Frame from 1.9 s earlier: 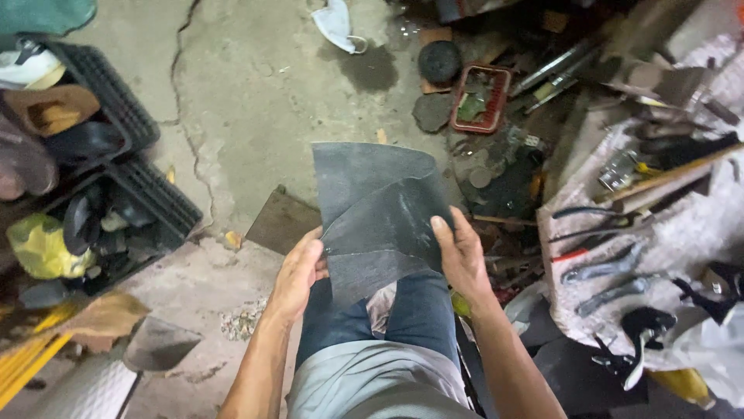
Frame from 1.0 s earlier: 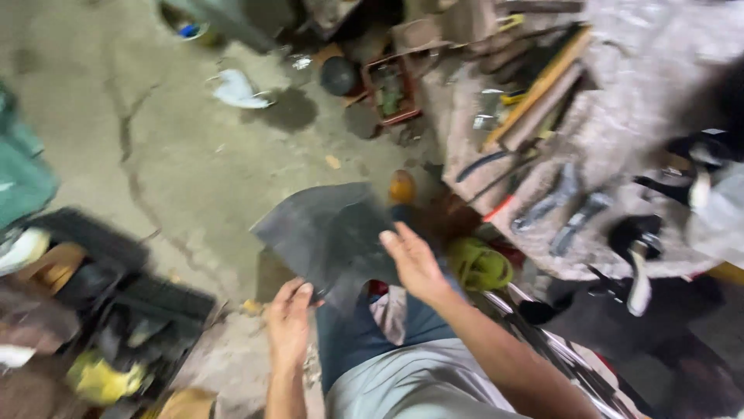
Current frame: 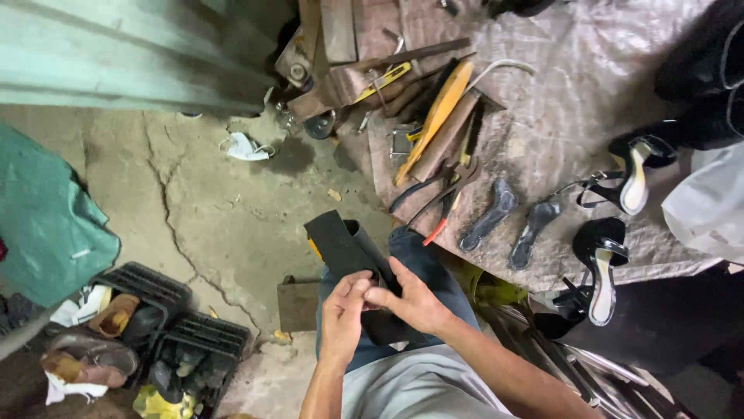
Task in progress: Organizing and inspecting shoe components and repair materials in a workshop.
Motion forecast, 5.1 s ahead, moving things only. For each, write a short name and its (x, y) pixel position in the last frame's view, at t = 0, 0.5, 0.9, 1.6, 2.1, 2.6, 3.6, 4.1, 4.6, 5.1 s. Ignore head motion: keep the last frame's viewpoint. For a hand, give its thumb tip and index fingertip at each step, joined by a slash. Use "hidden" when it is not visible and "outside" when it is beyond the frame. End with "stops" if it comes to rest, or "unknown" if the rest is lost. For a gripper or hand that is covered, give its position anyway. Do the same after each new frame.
black rubber sheet: (363, 270) (364, 274) (344, 281) (374, 286) (396, 313) (393, 321) (364, 319) (355, 323) (353, 309) (350, 304)
left hand: (360, 283)/(373, 277) (315, 297)/(274, 258) (285, 281)/(286, 273) (366, 278)/(366, 277) (392, 301)/(390, 284) (374, 308)/(368, 307) (338, 297)/(344, 285) (330, 297)/(327, 293) (342, 308)/(335, 308) (341, 308)/(334, 298)
right hand: (369, 289)/(370, 271) (376, 275)/(376, 261) (358, 288)/(378, 271) (392, 300)/(389, 286) (410, 321)/(403, 306) (415, 331)/(410, 320) (384, 318)/(382, 298) (367, 319)/(373, 293) (370, 306)/(362, 290) (361, 300)/(365, 284)

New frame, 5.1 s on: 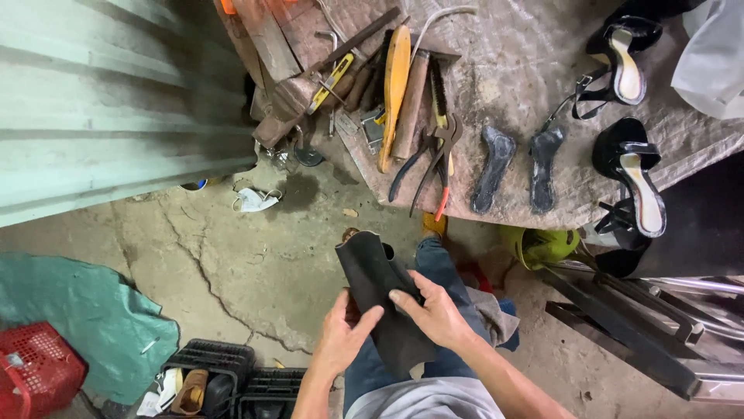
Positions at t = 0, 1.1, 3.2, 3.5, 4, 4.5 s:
black rubber sheet: (386, 300) (486, 323) hidden hidden hidden hidden
black square-toe heeled sandal: outside outside outside outside outside (313, 158)
left hand: (377, 306)/(369, 299) (335, 322)/(335, 324) (332, 346)/(337, 347) (352, 329)/(356, 334) (355, 332)/(360, 338) (341, 355)/(347, 360)
right hand: (394, 292)/(395, 276) (503, 308)/(495, 296) outside outside outside (309, 185)/(309, 167)

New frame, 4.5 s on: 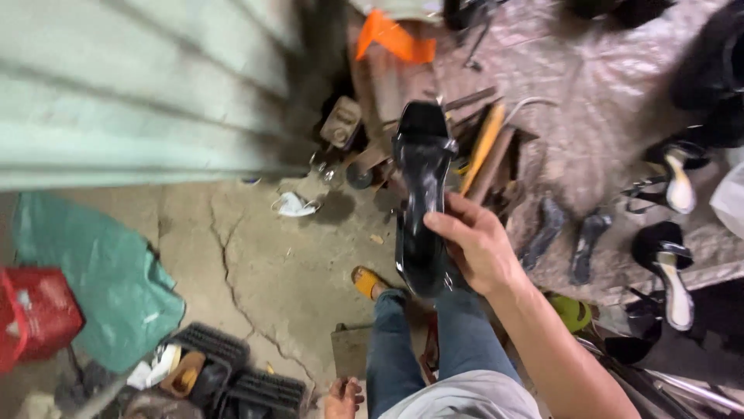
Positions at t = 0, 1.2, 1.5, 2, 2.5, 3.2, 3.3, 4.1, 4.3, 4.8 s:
black square-toe heeled sandal: (423, 198) (299, 384) (287, 394) (283, 386) (283, 380) (286, 378) (288, 377) (295, 368) (295, 365) (297, 357)
left hand: (354, 376)/(356, 382) (254, 382)/(260, 363) (240, 388)/(248, 371) (235, 395)/(219, 377) (237, 387)/(232, 378) (256, 374)/(247, 359) (259, 374)/(249, 358) (263, 365)/(255, 350) (265, 362)/(256, 346) (268, 356)/(259, 340)
right hand: (427, 221)/(421, 205) (284, 397)/(287, 367) (278, 406)/(281, 369) (278, 386)/(283, 360) (280, 381)/(287, 349) (268, 380)/(279, 344) (269, 380)/(279, 344) (281, 369)/(290, 335) (281, 367)/(288, 334) (285, 358)/(291, 331)

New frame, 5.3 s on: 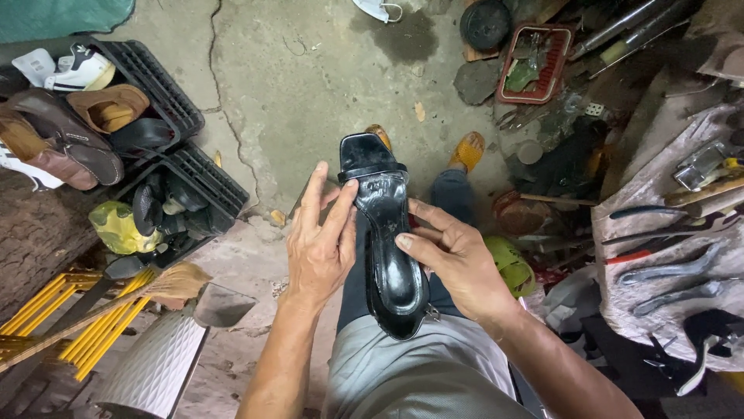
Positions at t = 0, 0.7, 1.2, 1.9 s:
black square-toe heeled sandal: (387, 233) (387, 230) (388, 229) (400, 214)
left hand: (350, 207)/(356, 184) (349, 210)/(364, 192) (343, 211)/(360, 193) (368, 220)/(386, 206)
right hand: (397, 237)/(398, 198) (406, 236)/(403, 203) (401, 237)/(403, 187) (422, 230)/(430, 177)

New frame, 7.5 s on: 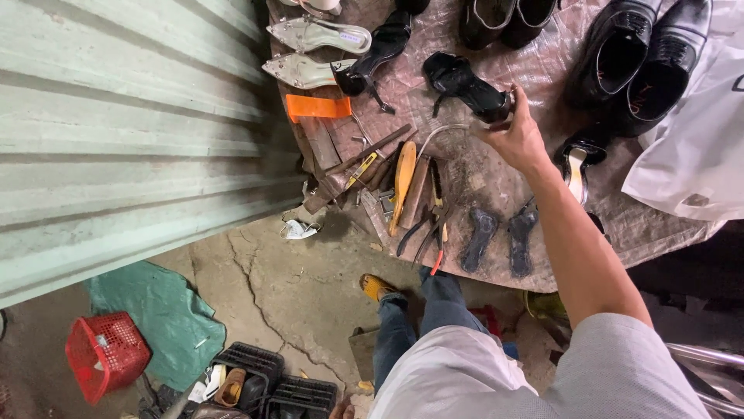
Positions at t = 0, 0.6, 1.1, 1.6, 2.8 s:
black square-toe heeled sandal: (467, 88) (467, 85) (454, 130) (352, 301) (332, 316)
right hand: (478, 134)/(514, 87) (499, 95)/(513, 89) (496, 168)/(489, 131) (418, 325)/(393, 273) (387, 344)/(375, 292)

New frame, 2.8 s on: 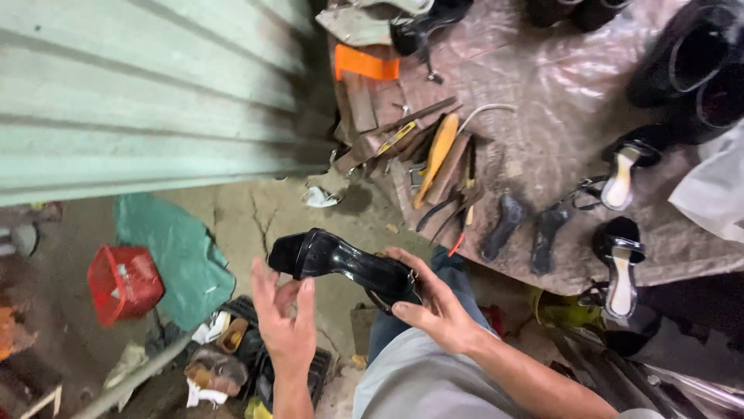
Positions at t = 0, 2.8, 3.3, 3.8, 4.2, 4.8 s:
black square-toe heeled sandal: (346, 265) (506, 64) stops
white pointed-toe shoe: outside outside outside (274, 94) (244, 284) (221, 321)
right hand: (397, 301)/(393, 252) outside outside (311, 86)/(305, 60) (273, 274)/(267, 256) (248, 320)/(242, 294)

